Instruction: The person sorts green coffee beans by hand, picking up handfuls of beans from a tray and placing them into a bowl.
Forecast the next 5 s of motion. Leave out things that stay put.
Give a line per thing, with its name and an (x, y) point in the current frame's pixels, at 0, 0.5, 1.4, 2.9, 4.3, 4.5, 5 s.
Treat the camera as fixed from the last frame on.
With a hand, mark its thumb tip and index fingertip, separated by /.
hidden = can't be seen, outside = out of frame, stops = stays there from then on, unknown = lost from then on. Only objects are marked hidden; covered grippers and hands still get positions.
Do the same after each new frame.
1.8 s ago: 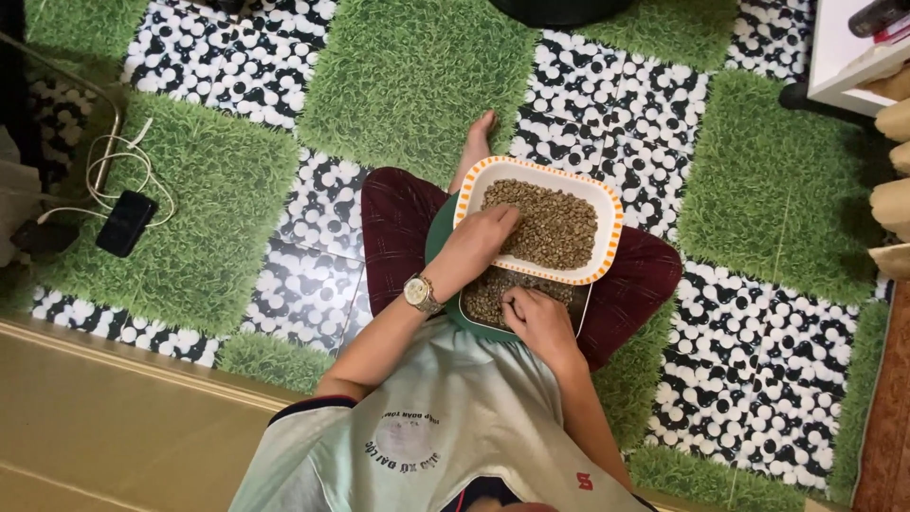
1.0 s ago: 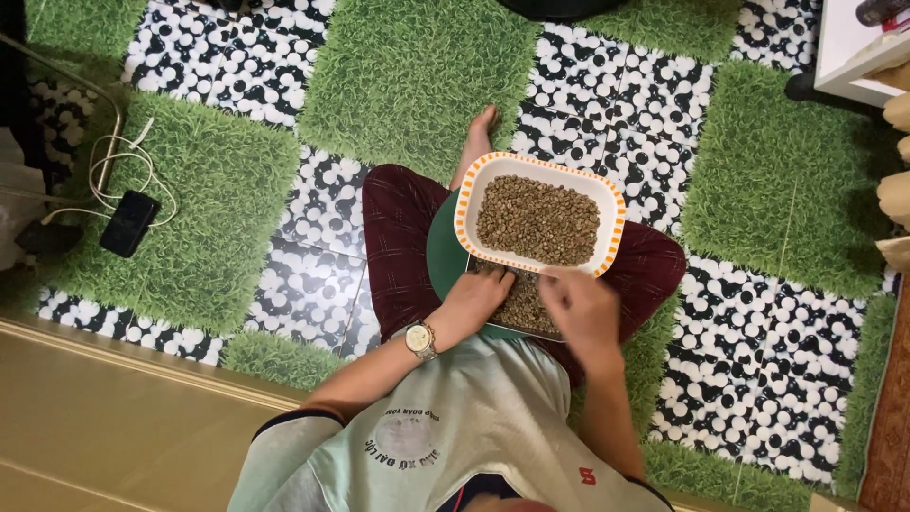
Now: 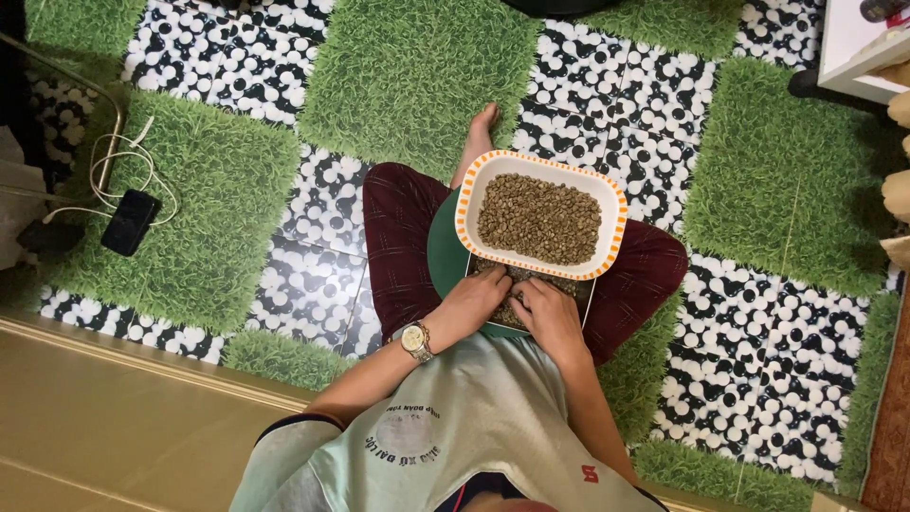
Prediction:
handful of green coffee beans: hidden hidden hidden hidden (557, 271) (576, 254) hidden
left hand: (496, 289)/(505, 286) (506, 296)/(501, 292) (515, 294)/(505, 293) (496, 286)/(504, 282) (518, 246)/(510, 239) (521, 236)/(513, 228) (494, 291)/(493, 283)
right hand: (516, 299)/(519, 291) (518, 298)/(517, 292) (525, 294)/(524, 290) (514, 297)/(517, 285) (550, 270)/(554, 268) (567, 250)/(574, 250) (514, 302)/(515, 292)

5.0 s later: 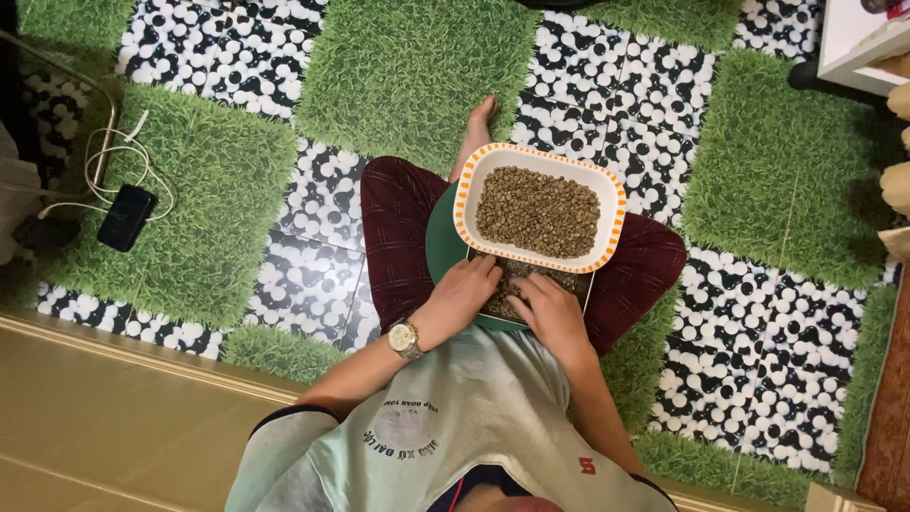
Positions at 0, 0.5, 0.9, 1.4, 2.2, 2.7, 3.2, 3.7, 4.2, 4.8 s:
handful of green coffee beans: hidden hidden hidden hidden (515, 274) (525, 209) (524, 189) hidden hidden hidden
handful of green coffee beans: hidden hidden hidden hidden (533, 284) (584, 226) hidden hidden hidden hidden
left hand: (493, 284)/(493, 276) (497, 276)/(502, 274) (502, 281)/(503, 276) (510, 284)/(503, 283) (519, 282)/(515, 283) (527, 216)/(526, 217) (526, 201)/(523, 193) (494, 271)/(497, 265) (496, 272)/(508, 265) (496, 278)/(508, 268)
right hand: (513, 295)/(515, 285) (510, 291)/(514, 279) (514, 288)/(516, 282) (520, 288)/(520, 286) (530, 284)/(528, 281) (578, 224)/(581, 215) (520, 283)/(523, 269) (514, 285)/(520, 276) stops

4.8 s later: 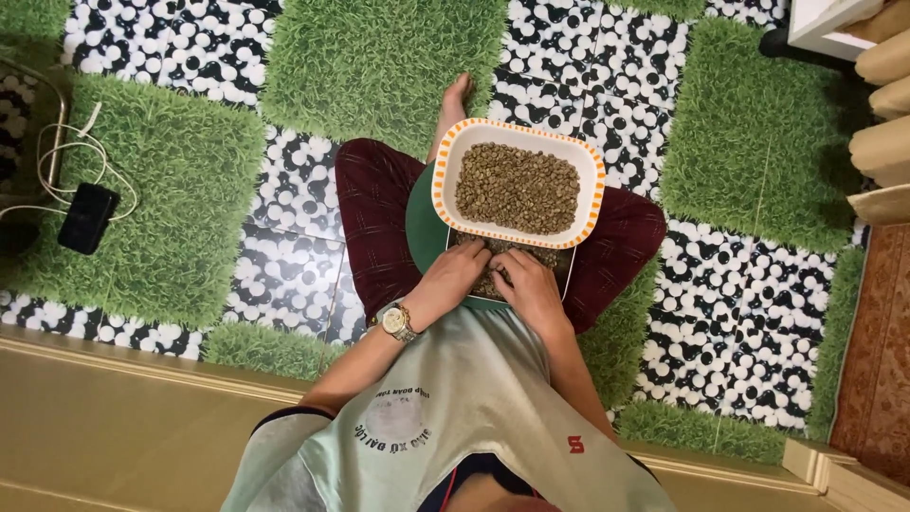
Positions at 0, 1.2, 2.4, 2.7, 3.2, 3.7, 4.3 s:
left hand: (476, 266)/(488, 256) (483, 270)/(486, 269) (486, 198)/(492, 199) (489, 198)/(491, 198) (492, 273)/(490, 263) (478, 272)/(492, 260) (482, 272)/(492, 259)
right hand: (498, 270)/(496, 265) (502, 284)/(504, 271) (531, 270)/(521, 264) (535, 261)/(531, 257) (542, 241)/(542, 238) (505, 278)/(507, 263) (505, 273)/(507, 270)

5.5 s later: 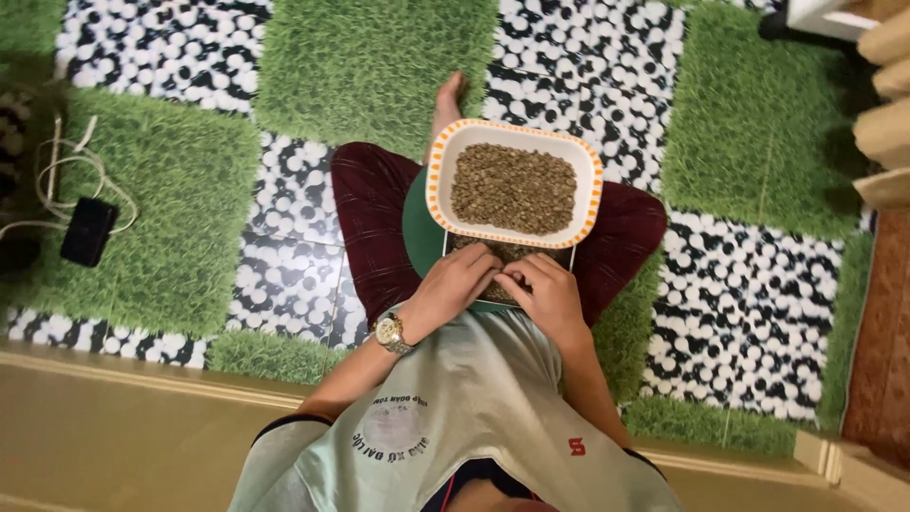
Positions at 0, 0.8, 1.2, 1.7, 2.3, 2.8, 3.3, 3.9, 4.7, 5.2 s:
handful of green coffee beans: (493, 265) (487, 223) (482, 204) hidden hidden hidden hidden hidden hidden hidden
handful of green coffee beans: (508, 274) (526, 241) hidden hidden hidden hidden hidden hidden hidden hidden
left hand: (494, 269)/(492, 269) (490, 233)/(481, 235) (487, 215)/(480, 215) (485, 212)/(485, 205) (498, 185)/(497, 164) (503, 185)/(494, 163) (492, 198)/(492, 182) (488, 281)/(479, 272) (473, 272)/(486, 266) (482, 274)/(486, 266)
right hand: (501, 275)/(508, 276) (521, 239)/(523, 238) (506, 267)/(513, 271) (492, 284)/(496, 266) (492, 281)/(496, 277) (490, 288)/(498, 271) (480, 280)/(483, 266) (502, 279)/(506, 276) (526, 255)/(537, 259) (492, 281)/(496, 275)

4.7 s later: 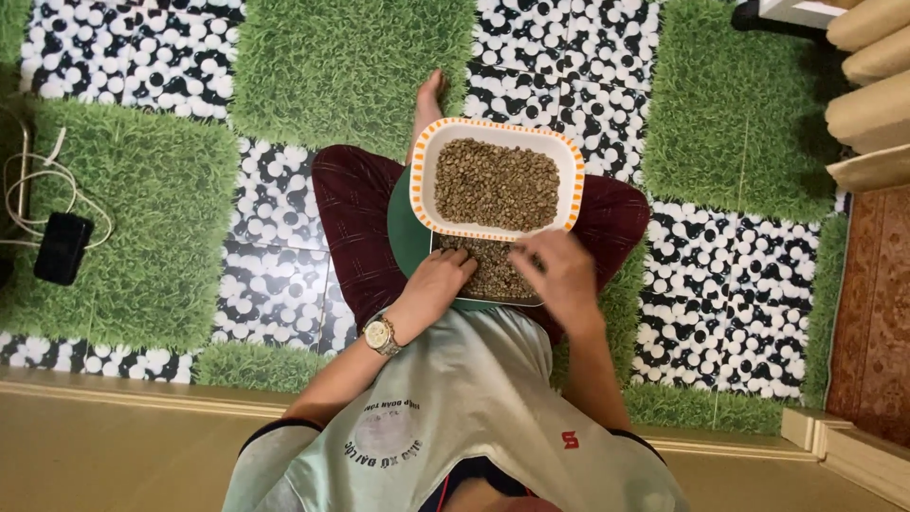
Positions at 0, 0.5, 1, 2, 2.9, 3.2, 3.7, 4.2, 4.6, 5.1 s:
handful of green coffee beans: hidden hidden (472, 266) (470, 150) hidden hidden hidden hidden hidden hidden
handful of green coffee beans: hidden hidden hidden hidden (535, 252) (545, 225) hidden hidden hidden hidden
left hand: (463, 270)/(475, 264) (472, 272)/(475, 263) (476, 267)/(470, 271) (460, 160)/(471, 157) (472, 283)/(466, 268) (470, 277)/(476, 261) (465, 276)/(485, 263) (465, 276)/(485, 264) (468, 277)/(485, 264) (483, 269)/(481, 271)
right hand: (515, 252)/(526, 254) (482, 279)/(485, 272) (494, 272)/(494, 269) (497, 272)/(501, 256) (530, 254)/(530, 250) (535, 225)/(541, 218) (494, 282)/(499, 265) (491, 280)/(494, 269) (491, 278)/(492, 270) (496, 275)/(498, 272)

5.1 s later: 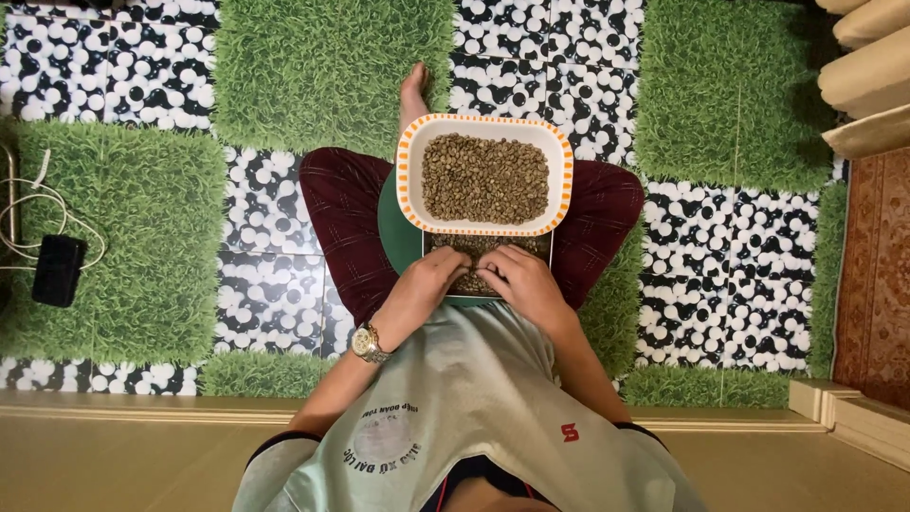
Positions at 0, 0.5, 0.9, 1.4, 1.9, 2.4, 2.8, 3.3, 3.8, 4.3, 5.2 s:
handful of green coffee beans: (464, 265) (462, 197) (451, 152) hidden hidden hidden hidden hidden hidden hidden hidden
handful of green coffee beans: (485, 267) (526, 220) hidden hidden hidden hidden hidden hidden hidden hidden hidden
handful of green coffee beans: hidden hidden hidden hidden hidden (513, 244) (532, 219) hidden hidden hidden hidden
left hand: (467, 267)/(465, 269) (467, 205)/(468, 200) (460, 168)/(449, 168) (465, 160)/(455, 149) (473, 268)/(463, 265) (451, 264)/(453, 262) (454, 263)/(458, 261) (450, 268)/(467, 254) (458, 266)/(462, 251) stops
right hand: (482, 270)/(484, 268) (518, 217)/(524, 213) (479, 261)/(484, 245) (479, 259)/(482, 252) (482, 260)/(487, 256) (507, 246)/(513, 243) (522, 218)/(528, 215) (479, 272)/(481, 258) (477, 265)/(484, 245) (473, 269)/(477, 255) (476, 267)/(481, 262)

